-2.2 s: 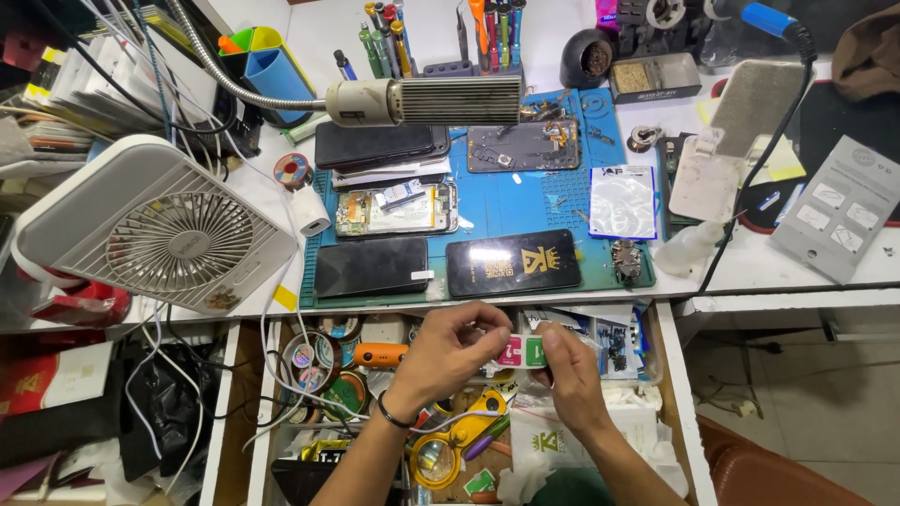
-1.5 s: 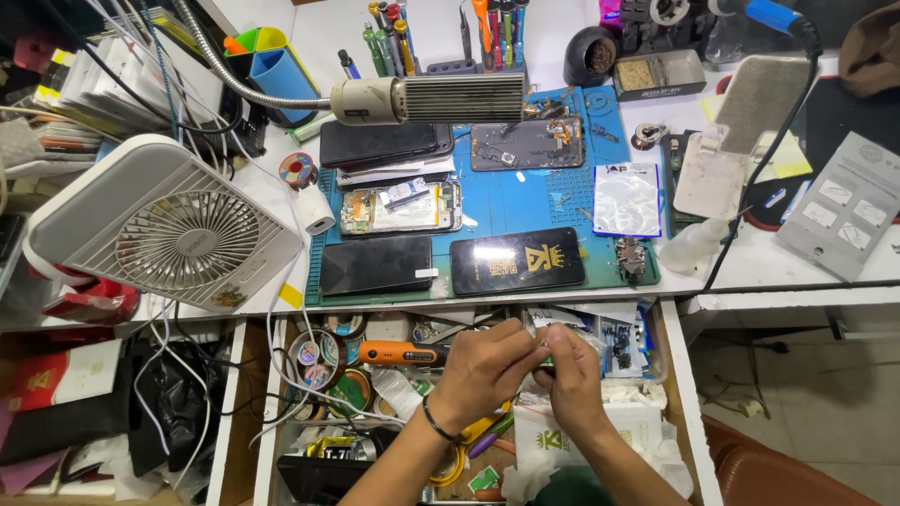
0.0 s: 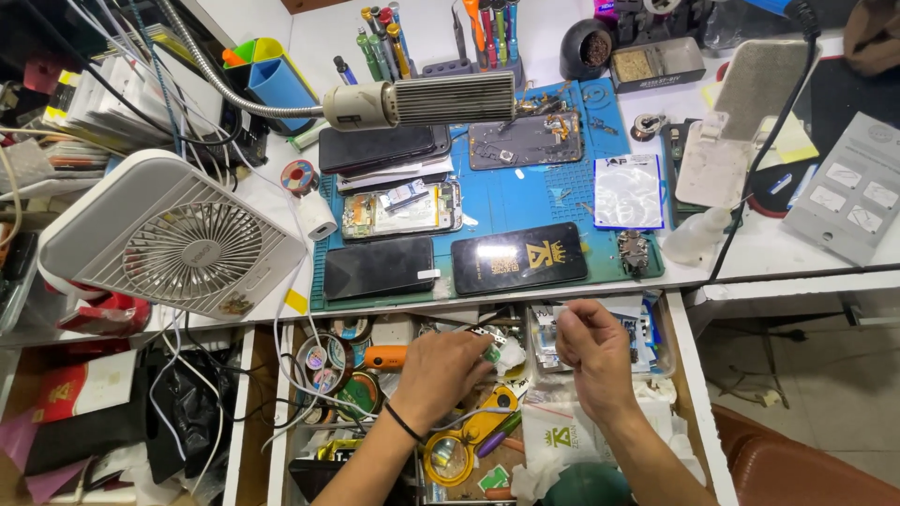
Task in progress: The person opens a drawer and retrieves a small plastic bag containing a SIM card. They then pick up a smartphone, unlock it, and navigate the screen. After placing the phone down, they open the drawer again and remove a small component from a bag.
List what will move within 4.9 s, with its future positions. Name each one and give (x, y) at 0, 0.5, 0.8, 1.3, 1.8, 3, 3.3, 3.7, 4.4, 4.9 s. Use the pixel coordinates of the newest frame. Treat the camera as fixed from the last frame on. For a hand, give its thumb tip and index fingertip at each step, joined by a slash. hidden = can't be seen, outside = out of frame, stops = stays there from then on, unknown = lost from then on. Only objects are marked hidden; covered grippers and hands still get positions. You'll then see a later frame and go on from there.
small white cleaning wipe: hidden (543, 322) (541, 322) (538, 328) hidden (536, 323) (535, 327) (535, 324) (486, 278) (485, 283)
left hand: (493, 365)/(478, 358) (544, 337)/(541, 324) (536, 329)/(540, 323) (531, 316)/(527, 324) (540, 324)/(528, 337) (534, 332)/(527, 310) (532, 336)/(532, 328) (532, 330)/(523, 335) (493, 290)/(483, 289) (489, 293)/(480, 291)
right hand: (564, 318)/(561, 316) (550, 331)/(547, 333) (548, 328)/(542, 332) (530, 339)/(532, 319) (538, 337)/(528, 318) (545, 326)/(543, 330) stops

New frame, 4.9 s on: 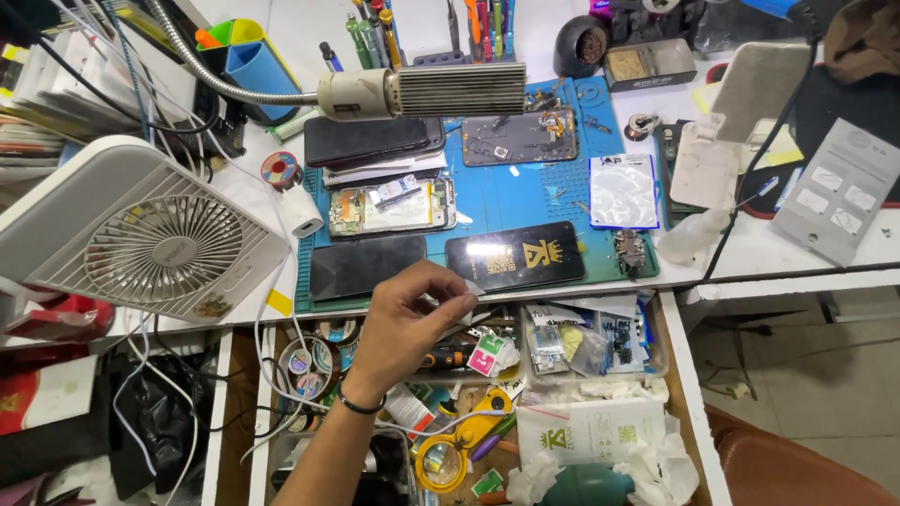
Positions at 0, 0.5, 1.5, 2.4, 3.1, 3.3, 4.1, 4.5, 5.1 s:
small white cleaning wipe: (474, 290) (501, 309) hidden hidden (726, 474) (727, 469) (618, 407) (614, 395) (610, 401)
white-fronted wooden drawer: (799, 285) (799, 285) (799, 285) outside outside stops
bunch of blue banknotes: hidden hidden hidden (742, 326) (742, 326) (742, 326) (742, 326) (784, 320) (789, 336)
left hand: (478, 300)/(469, 297) (502, 321)/(497, 313) (523, 364)/(526, 335) (595, 358)/(596, 348) (738, 470)/(744, 459) (743, 468)/(744, 457) (619, 418)/(622, 410) (611, 405)/(614, 398) (609, 411)/(610, 403)

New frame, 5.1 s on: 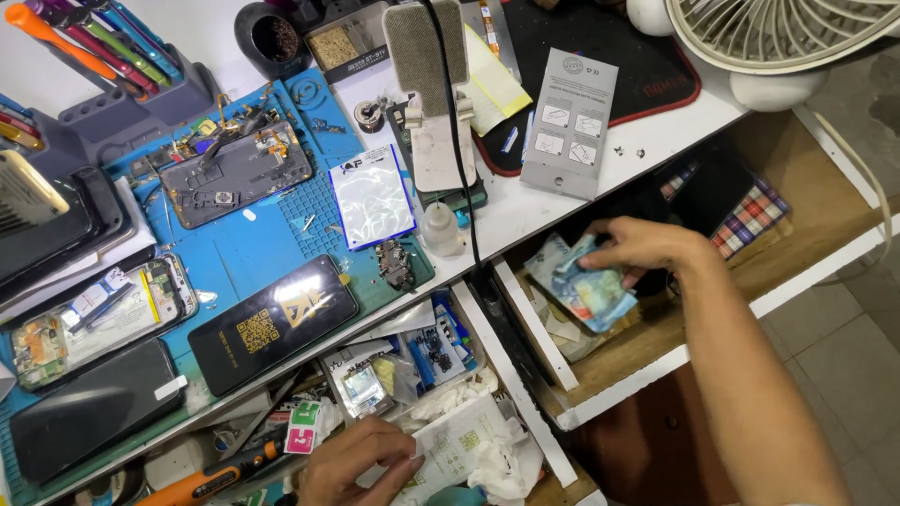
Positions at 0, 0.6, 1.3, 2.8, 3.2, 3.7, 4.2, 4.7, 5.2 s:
small white cleaning wipe: (420, 447) (430, 443) (415, 443) (235, 487) (311, 380) (386, 296) stops
bunch of blue banknotes: (584, 284) (554, 295) (549, 292) hidden hidden hidden hidden hidden hidden
left hand: (422, 459)/(419, 451) (432, 453)/(430, 447) (413, 456)/(414, 449) outside/(239, 494) (255, 438)/(251, 413) (320, 294)/(344, 281) (336, 286)/(359, 280) (340, 274)/(352, 278) (333, 278)/(337, 283)
right hand: (585, 263)/(581, 247) (546, 275)/(552, 274) (595, 326)/(590, 316) (241, 488)/(250, 481) (318, 389)/(322, 387) (389, 301)/(393, 309) stops

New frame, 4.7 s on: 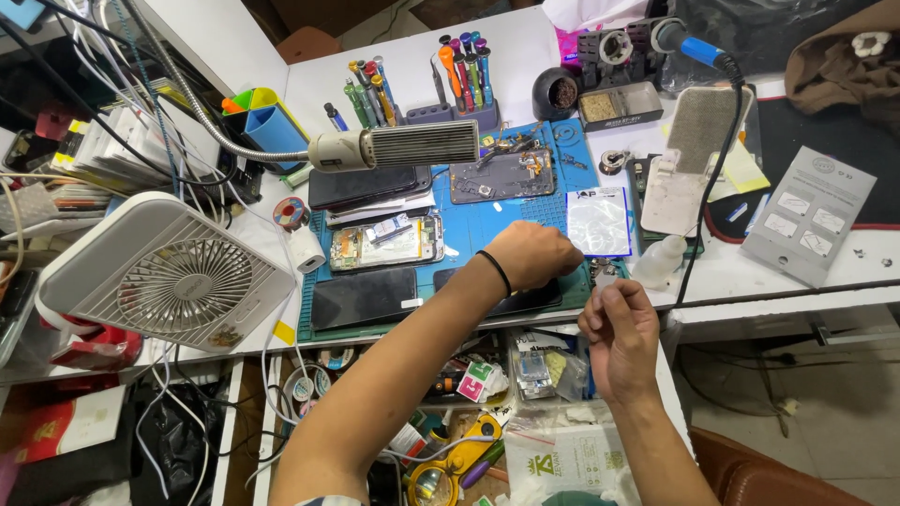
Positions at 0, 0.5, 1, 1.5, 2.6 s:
clear screen film with gold logo: (503, 292) (503, 292) (503, 292) (494, 287) (352, 332)
left hand: (550, 266)/(556, 273) (550, 265)/(550, 270) (543, 263)/(546, 266) (495, 262)/(504, 267) (286, 339)/(291, 337)

